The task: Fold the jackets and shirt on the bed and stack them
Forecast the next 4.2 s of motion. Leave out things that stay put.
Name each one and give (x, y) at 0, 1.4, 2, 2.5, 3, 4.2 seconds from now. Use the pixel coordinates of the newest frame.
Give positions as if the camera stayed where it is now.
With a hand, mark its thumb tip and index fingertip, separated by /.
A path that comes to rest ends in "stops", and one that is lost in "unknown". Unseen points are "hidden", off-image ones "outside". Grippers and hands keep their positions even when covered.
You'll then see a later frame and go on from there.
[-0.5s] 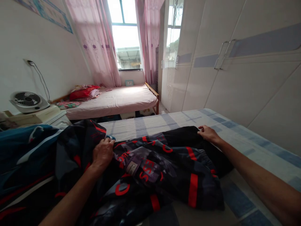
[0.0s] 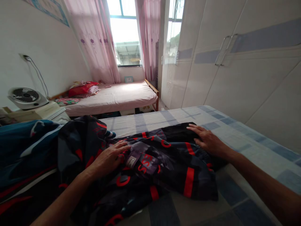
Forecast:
black jacket with red lettering: (141, 164) (136, 164) (141, 160) (147, 163) (147, 165) (153, 169)
left hand: (118, 157)/(130, 147) (133, 146)/(134, 142) (145, 155)/(148, 144) (140, 155)/(141, 144) (72, 133)/(77, 127) (116, 170)/(121, 158)
right hand: (194, 140)/(186, 131) (188, 133)/(186, 133) (165, 143)/(163, 133) (187, 139)/(182, 136) (186, 139)/(183, 135) (167, 141)/(154, 142)

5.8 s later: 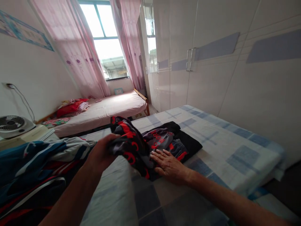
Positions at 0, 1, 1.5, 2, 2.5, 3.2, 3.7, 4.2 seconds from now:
black jacket with red lettering: (150, 146) (168, 145) (166, 147) (152, 169) (152, 170) (151, 166) (154, 170) (154, 169)
left hand: (122, 137)/(124, 136) (147, 130)/(144, 127) (145, 133)/(141, 134) unknown
right hand: (154, 169)/(149, 156) (194, 142)/(197, 136) (188, 142)/(187, 144) (167, 135)/(165, 133) (167, 135)/(167, 136) (165, 133)/(165, 134) (140, 137)/(143, 140) (144, 134)/(145, 136)

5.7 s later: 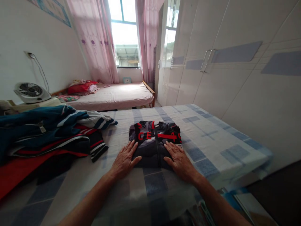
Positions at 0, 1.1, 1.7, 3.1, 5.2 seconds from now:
black jacket with red lettering: (155, 143) (158, 141) (165, 129) hidden (205, 121)
teal varsity jacket with letter A: (47, 126) (47, 126) (47, 126) (47, 126) (74, 116)
left hand: (140, 157)/(138, 144) (144, 155)/(152, 147) (127, 142)/(127, 138) (129, 145)/(129, 139) (72, 100)/(78, 101)

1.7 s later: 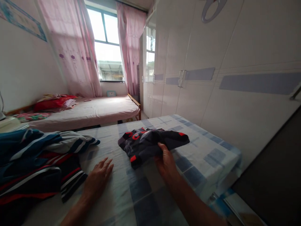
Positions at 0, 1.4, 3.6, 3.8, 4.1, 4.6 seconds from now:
black jacket with red lettering: (151, 143) hidden (186, 132) stops
teal varsity jacket with letter A: (33, 148) (33, 148) (19, 146) (93, 147) (111, 151) (130, 156)
left hand: (111, 164)/(112, 158) (114, 167)/(114, 160) (40, 126)/(48, 126) (81, 113)/(84, 109) unknown

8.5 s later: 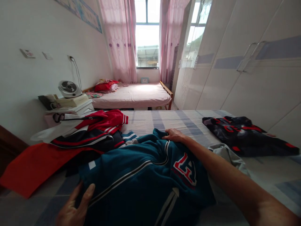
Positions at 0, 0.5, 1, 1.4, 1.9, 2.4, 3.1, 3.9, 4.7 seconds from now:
teal varsity jacket with letter A: (146, 179) (147, 174) (166, 147) (167, 146) (166, 146) (165, 148) (169, 159) (167, 150) (170, 148)
left hand: (88, 189)/(84, 181) (79, 168)/(87, 160) (128, 134)/(125, 132) (130, 148)/(126, 149) (127, 149)/(126, 149) (132, 149)/(123, 143) (121, 167)/(122, 160) (148, 135)/(148, 130) (146, 133)/(145, 127)
right hand: (162, 138)/(164, 136) (205, 117)/(202, 118) (205, 124)/(202, 120) (217, 174)/(208, 157) (215, 165)/(209, 160) (215, 164)/(208, 160) (230, 155)/(223, 159) (172, 121)/(170, 121) unknown

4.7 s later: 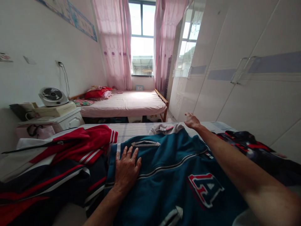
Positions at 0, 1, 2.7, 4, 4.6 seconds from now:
teal varsity jacket with letter A: (169, 179) (167, 179) (162, 191) (162, 195) (163, 184)

